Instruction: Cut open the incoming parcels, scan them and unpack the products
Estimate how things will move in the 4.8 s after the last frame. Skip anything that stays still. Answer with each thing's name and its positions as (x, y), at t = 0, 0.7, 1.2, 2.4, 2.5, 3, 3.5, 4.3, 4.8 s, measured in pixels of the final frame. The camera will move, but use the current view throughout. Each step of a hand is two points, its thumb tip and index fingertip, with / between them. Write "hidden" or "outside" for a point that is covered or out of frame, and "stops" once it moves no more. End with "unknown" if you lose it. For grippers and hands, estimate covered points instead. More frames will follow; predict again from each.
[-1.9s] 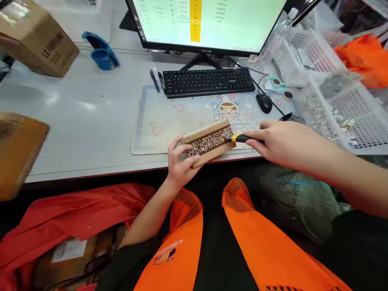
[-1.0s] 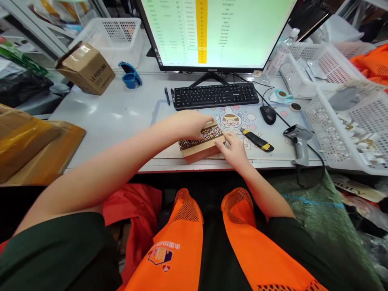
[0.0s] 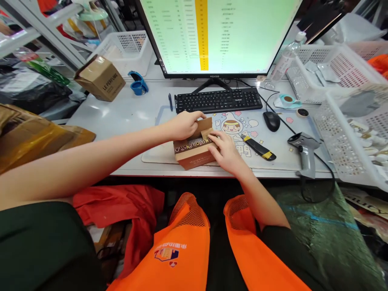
small brown cardboard box with printed tape: (195, 146) (202, 150) (199, 142) (199, 152) (198, 152) (178, 142) (147, 131) stops
bubble wrap pouch: hidden hidden (194, 143) (196, 152) (193, 151) (233, 104) (225, 140) (215, 142) (210, 144)
round beige pad: hidden hidden hidden hidden hidden (229, 106) (221, 141) (214, 150) (207, 159)
left hand: (194, 123)/(204, 117) (186, 148)/(189, 145) (186, 125)/(182, 120) (187, 165)/(164, 141) (186, 162)/(164, 137) (144, 152)/(133, 134) (131, 163)/(103, 140) (205, 145)/(207, 138) (209, 153)/(208, 140)
right hand: (209, 147)/(205, 137) (216, 170)/(211, 172) (208, 168)/(205, 168) (202, 156)/(195, 144) (200, 153)/(199, 146) (239, 116)/(246, 101) (229, 151)/(240, 145) (222, 145)/(220, 142) (214, 158)/(211, 155)

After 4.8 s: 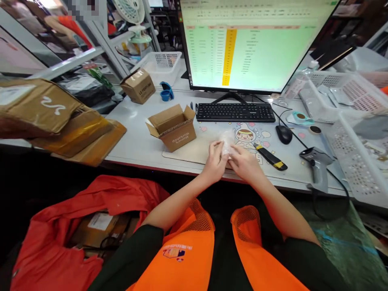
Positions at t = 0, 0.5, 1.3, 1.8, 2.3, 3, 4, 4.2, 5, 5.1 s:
bubble wrap pouch: (226, 145) (212, 166) (155, 110) (162, 119) stops
round beige pad: (221, 159) (213, 167) (246, 156) (247, 156) (233, 165) (231, 159) (233, 163) (235, 162) stops
clear plastic bag: hidden hidden (244, 156) (242, 156) (233, 165) (229, 156) (227, 158) (230, 158) (233, 160) (233, 159)
left hand: (225, 153)/(224, 142) (196, 157)/(197, 153) (148, 112)/(130, 94) (200, 140)/(199, 124) (223, 159)/(223, 144) (218, 150)/(214, 141) (215, 151)/(213, 157) (221, 153)/(217, 154) (228, 163)/(226, 161) (226, 159)/(226, 160)
right hand: (228, 159)/(225, 157) (219, 172)/(219, 170) (256, 156)/(254, 151) (249, 167)/(247, 161) (253, 175)/(242, 166) (246, 150)/(241, 152) (236, 157)/(242, 166) (240, 155)/(245, 164) (243, 165)/(241, 167) (247, 165)/(239, 163)

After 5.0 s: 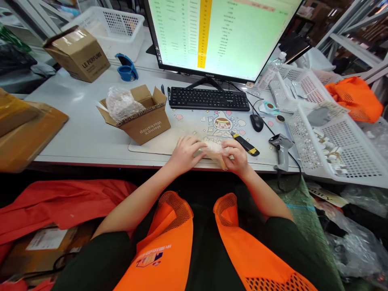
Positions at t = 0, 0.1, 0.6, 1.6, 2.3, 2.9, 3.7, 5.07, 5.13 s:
round beige pad: (216, 154) (216, 152) (236, 156) (198, 140) (212, 131) (227, 128) (246, 141) (201, 213) (200, 211)
clear plastic bag: (213, 150) (214, 150) (236, 159) (196, 140) (191, 134) (199, 140) (189, 154) outside outside
left hand: (208, 154)/(205, 152) (206, 150)/(206, 150) (227, 162)/(229, 164) (180, 133)/(182, 137) (166, 130)/(169, 136) (183, 135)/(177, 127) (176, 152)/(167, 152) unknown
right hand: (223, 155)/(222, 157) (227, 155)/(220, 154) (239, 152)/(238, 148) (211, 133)/(213, 134) (225, 133)/(227, 134) (232, 131)/(231, 129) (259, 145)/(256, 140) (207, 213)/(212, 192) (210, 208)/(210, 194)

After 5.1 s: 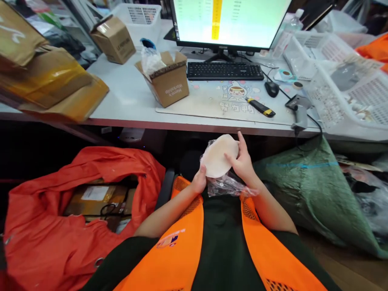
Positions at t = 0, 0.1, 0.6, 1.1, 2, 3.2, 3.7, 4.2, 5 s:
round beige pad: (219, 156) (217, 158) (217, 163) (208, 173) (190, 163) (185, 160) (185, 161) (205, 164) (191, 158)
clear plastic bag: (227, 187) (227, 187) (227, 187) (227, 187) (227, 187) (227, 187) (227, 187) (227, 187) (214, 190)
right hand: (225, 153)/(227, 140) (227, 149)/(227, 142) (220, 146)/(225, 153) (215, 157)/(216, 162) (217, 167)/(218, 155) (210, 170)/(208, 165) (209, 171)/(207, 166) (207, 169)/(206, 177) (212, 168)/(208, 181)

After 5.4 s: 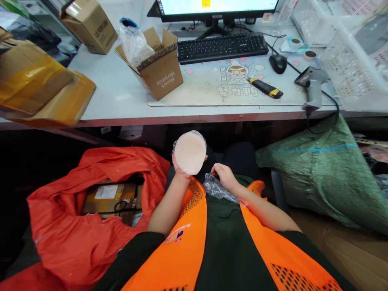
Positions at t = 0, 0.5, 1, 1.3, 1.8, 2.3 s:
round beige pad: (190, 153) (188, 155) (192, 156) (194, 157) (196, 154) (200, 162)
clear plastic bag: (218, 189) (218, 189) (229, 183) (240, 177) (239, 161) (238, 156)
right hand: (213, 163)/(212, 175) (212, 163)/(212, 175) (227, 180)/(221, 172) (237, 173)/(232, 168) (244, 170)/(242, 152) (241, 168)/(243, 150)

